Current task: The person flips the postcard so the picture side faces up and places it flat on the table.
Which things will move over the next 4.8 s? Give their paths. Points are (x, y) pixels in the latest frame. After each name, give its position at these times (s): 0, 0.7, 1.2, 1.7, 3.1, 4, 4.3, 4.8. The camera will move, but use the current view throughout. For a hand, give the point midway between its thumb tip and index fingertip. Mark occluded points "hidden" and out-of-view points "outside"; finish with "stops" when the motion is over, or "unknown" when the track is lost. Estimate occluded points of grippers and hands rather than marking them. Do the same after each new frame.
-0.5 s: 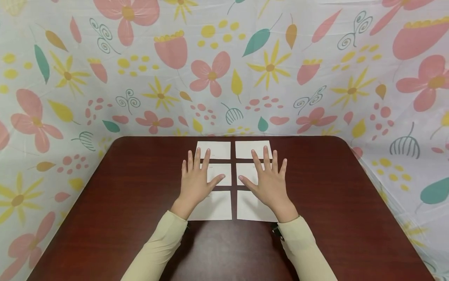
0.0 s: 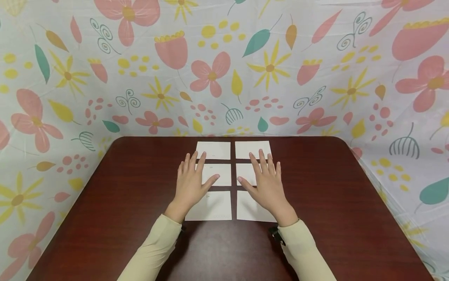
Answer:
teal postcard with three lines of text and white back: (210, 205) (210, 205) (210, 205) (210, 205) (208, 204) (208, 199) (207, 198) (208, 193)
left hand: (219, 164) (209, 168) (203, 179) (199, 193) (195, 196) (191, 196) (192, 194) (192, 191)
right hand: (252, 167) (244, 171) (239, 184) (235, 194) (233, 198) (236, 195) (236, 195) (237, 190)

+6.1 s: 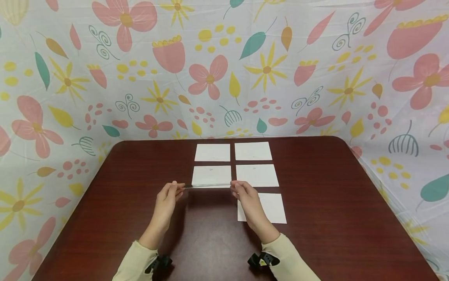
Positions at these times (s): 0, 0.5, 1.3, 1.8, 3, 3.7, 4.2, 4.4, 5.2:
teal postcard with three lines of text and white back: (208, 186) (208, 189) (208, 194) (209, 198) (210, 204) stops
left hand: (187, 183) (190, 190) (192, 189) (195, 193) (199, 199) (201, 199) (200, 184) (201, 178) (204, 171)
right hand: (241, 184) (239, 187) (238, 191) (238, 196) (236, 202) (237, 202) (233, 185) (233, 178) (234, 174)

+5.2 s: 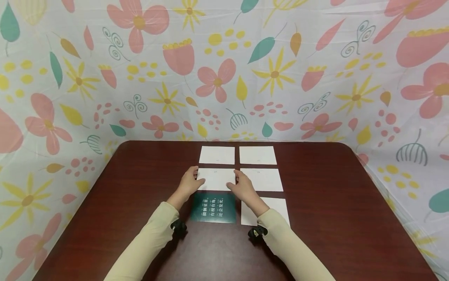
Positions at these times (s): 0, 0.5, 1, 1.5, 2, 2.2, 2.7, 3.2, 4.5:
pale pink postcard with red label and white back: (216, 179) (216, 179) (216, 179) (215, 179) (216, 176) (216, 176) (215, 173) (214, 169) (215, 169)
right hand: (238, 176) (237, 177) (237, 177) (239, 176) (242, 175) (242, 175) (242, 172) (241, 168) (242, 168)

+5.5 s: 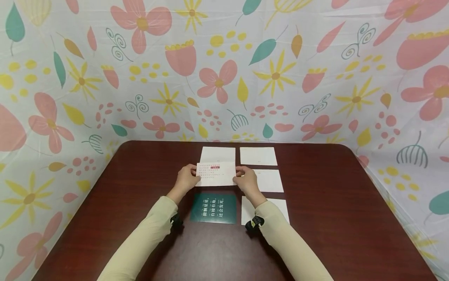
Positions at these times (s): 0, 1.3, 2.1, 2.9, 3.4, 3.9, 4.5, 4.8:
left hand: (206, 172) (208, 179) (208, 171) (208, 153) stops
right hand: (243, 174) (241, 181) (241, 174) (242, 154) stops

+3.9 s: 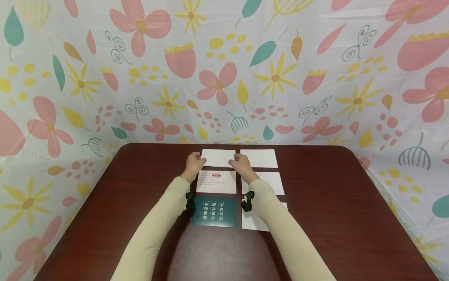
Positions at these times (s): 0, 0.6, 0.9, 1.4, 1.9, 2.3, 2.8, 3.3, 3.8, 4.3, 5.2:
right hand: (239, 157) (240, 157) (241, 156) (245, 156) (246, 157) (247, 155) (248, 153) (247, 152) (248, 153) (245, 153) (242, 158)

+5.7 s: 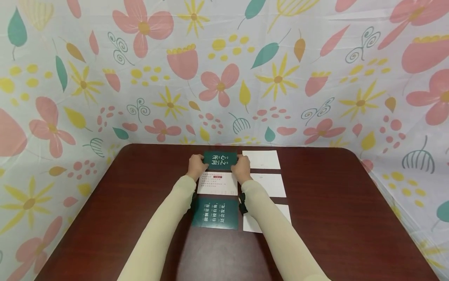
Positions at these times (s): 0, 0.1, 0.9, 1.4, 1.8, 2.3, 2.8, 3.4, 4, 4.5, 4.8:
left hand: (213, 161) (213, 161) (213, 158) (219, 155) (226, 155) (242, 173) (250, 193) (252, 211) (253, 214) (252, 211) (253, 209)
right hand: (243, 160) (242, 160) (245, 159) (249, 154) (255, 156) (275, 167) (294, 184) (300, 210) (297, 216) (298, 213) (300, 210)

